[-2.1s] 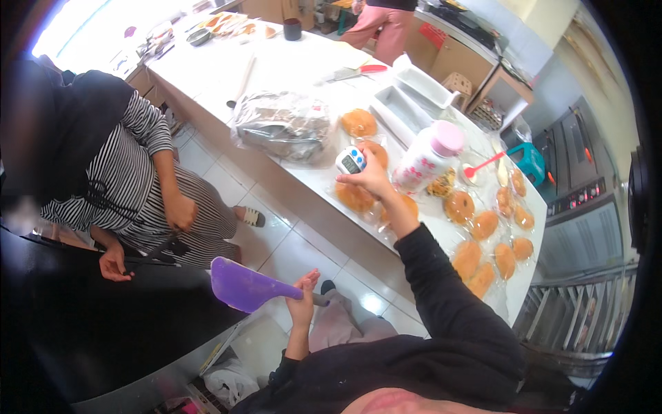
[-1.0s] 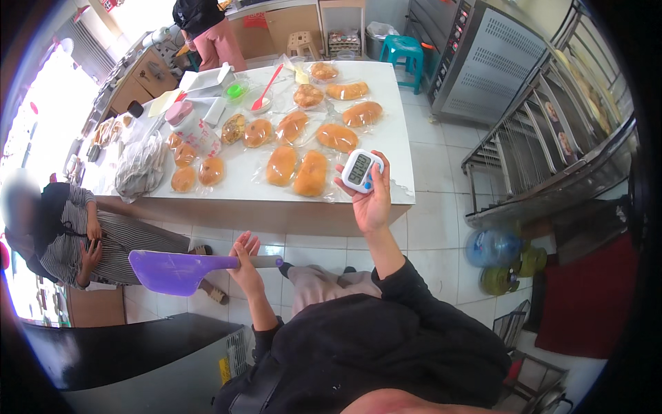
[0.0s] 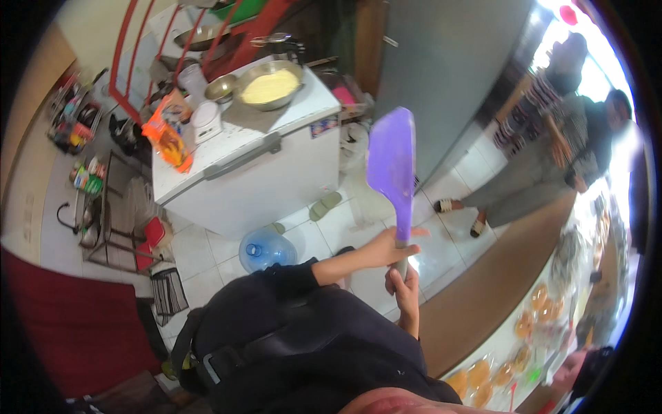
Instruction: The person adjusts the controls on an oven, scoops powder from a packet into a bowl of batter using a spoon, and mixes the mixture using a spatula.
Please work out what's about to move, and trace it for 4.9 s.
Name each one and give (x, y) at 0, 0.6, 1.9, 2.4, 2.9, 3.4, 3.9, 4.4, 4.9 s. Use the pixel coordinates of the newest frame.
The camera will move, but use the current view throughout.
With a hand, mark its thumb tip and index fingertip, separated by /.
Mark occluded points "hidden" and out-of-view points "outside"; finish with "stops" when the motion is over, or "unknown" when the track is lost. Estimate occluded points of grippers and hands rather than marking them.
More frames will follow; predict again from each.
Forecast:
purple spatula with grey handle: (399, 186) (282, 80) hidden hidden hidden hidden hidden hidden hidden
left hand: (417, 249)/(421, 232) (249, 180)/(249, 176) outside outside outside outside unknown
right hand: (393, 271)/(391, 262) (307, 105)/(309, 93) outside outside outside outside outside outside unknown

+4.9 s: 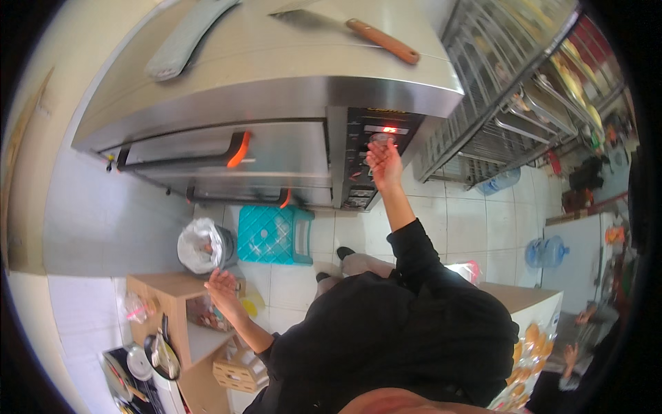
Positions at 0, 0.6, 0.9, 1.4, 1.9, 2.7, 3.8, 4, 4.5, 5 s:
round oven dial: (376, 161) (376, 161) (376, 161) (376, 161) (373, 164) (352, 162) hidden hidden hidden hidden
left hand: (204, 284)/(216, 269) (292, 173)/(307, 174) (330, 162)/(343, 167) (280, 214)/(299, 210) (209, 290)/(218, 276) (237, 235)/(241, 227) (473, 184)/(470, 187) (484, 173)/(480, 178) (542, 196)/(538, 201) (578, 197)/(574, 199)
right hand: (389, 140)/(377, 143) (461, 178)/(444, 174) unknown

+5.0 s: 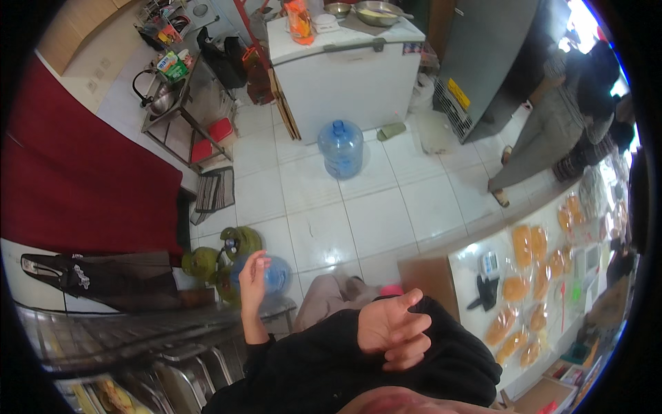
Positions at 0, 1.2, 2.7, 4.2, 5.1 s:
purple spatula with grey handle: (383, 14) (383, 14) outside outside outside
left hand: (265, 257)/(268, 251) (345, 32)/(344, 34) (364, 27)/(362, 27) stops
right hand: (401, 364)/(383, 360) (406, 24)/(408, 14) (416, 1)/(422, 2) (414, 10)/(414, 12) (416, 5)/(404, 3)

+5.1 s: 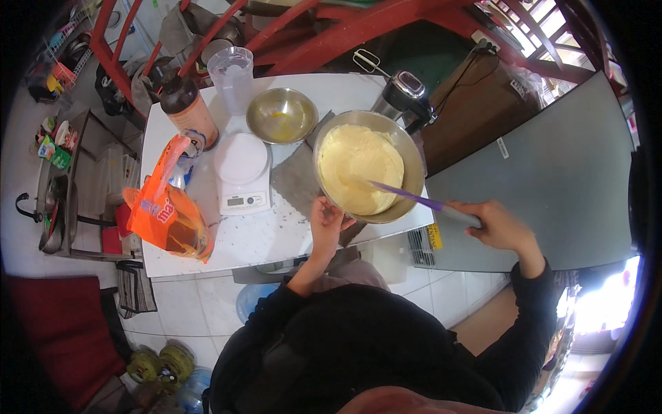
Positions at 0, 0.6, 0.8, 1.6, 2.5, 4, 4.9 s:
purple spatula with grey handle: (412, 197) (430, 226) (449, 225) (447, 228) (461, 208) (477, 181) (465, 166)
small steel bowl: (281, 116) (281, 116) (281, 116) (281, 116) (281, 116) (281, 106) (291, 92)
white kitchen scale: (243, 173) (243, 173) (243, 173) (243, 173) (243, 173) (243, 173) (288, 203)
left hand: (343, 207)/(337, 204) (343, 206)/(334, 204) (342, 205)/(334, 203) (338, 208)/(330, 206) (323, 204)/(319, 202) (262, 121)/(265, 124) (286, 170)/(273, 160)
right hand: (470, 228)/(450, 203) (487, 269)/(466, 246) (514, 270)/(492, 247) (488, 265)/(476, 264) (498, 236)/(485, 223) (469, 233)/(477, 223) (441, 202)/(441, 197)

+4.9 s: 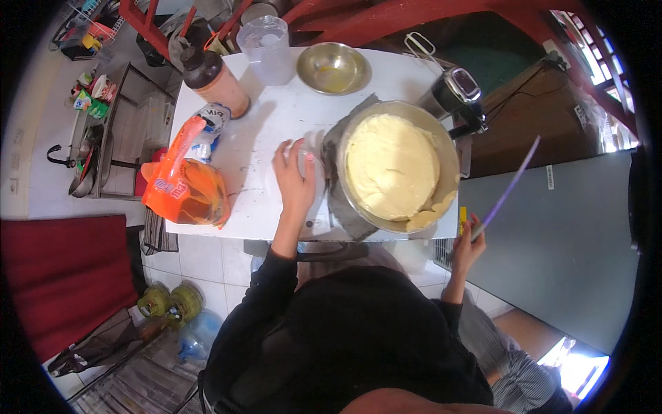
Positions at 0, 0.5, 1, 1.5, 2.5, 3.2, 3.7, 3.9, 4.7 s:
purple spatula with grey handle: (505, 195) (487, 169) (474, 138) (403, 117) (389, 137) (398, 143) (405, 151) (406, 155) (373, 87)
large steel bowl of batter: (398, 167) (397, 166) (347, 179) (294, 171) stops
white kitchen scale: (308, 188) (299, 208) stops
grey cloth: (341, 202) (341, 202) (341, 202) (341, 202) (341, 202) (402, 168) (397, 192) stops
left hand: (310, 155)/(300, 142) (325, 125)/(340, 132) (232, 165)/(266, 152) (196, 174)/(226, 160) (237, 243)/(238, 226) (375, 195)/(368, 182) (338, 224)/(318, 218) (337, 226)/(315, 219) (333, 238)/(313, 228)
right hand: (469, 222)/(471, 216) (452, 196)/(452, 183) (432, 192)/(426, 173) (381, 166)/(375, 152) (375, 171)/(372, 158) (396, 183)/(394, 177) (401, 185)/(398, 176) (402, 189)/(399, 179) (383, 129)/(390, 123)

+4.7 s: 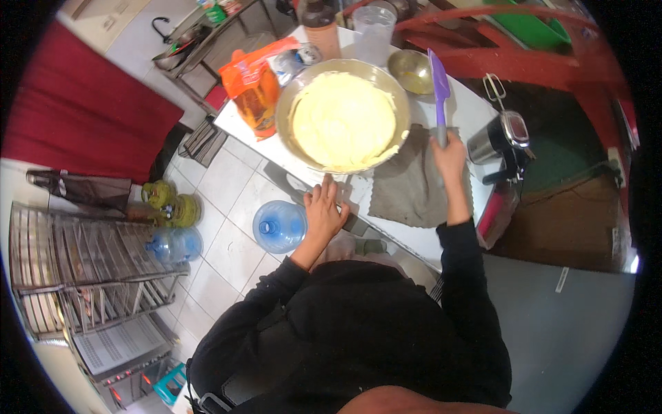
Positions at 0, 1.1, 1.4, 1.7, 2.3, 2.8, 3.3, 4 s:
purple spatula with grey handle: (440, 98) (421, 68) stops
orange powder packet: (253, 88) (258, 89) (261, 92) (264, 96) (264, 105) (256, 109) (253, 109) (257, 103)
left hand: (343, 203)/(332, 184) (246, 76)/(242, 67) (251, 114)/(249, 104) (255, 115)/(249, 107) (250, 129)/(242, 123) (220, 132)/(213, 134) (215, 120)/(202, 114) (184, 221)/(167, 215)
right hand: (432, 137)/(441, 138) (433, 82)/(452, 68) (342, 47)/(340, 31) (261, 68)/(255, 53) (262, 71)/(254, 57) (263, 70)/(259, 62) (244, 89)/(253, 73) (286, 194)/(287, 180)

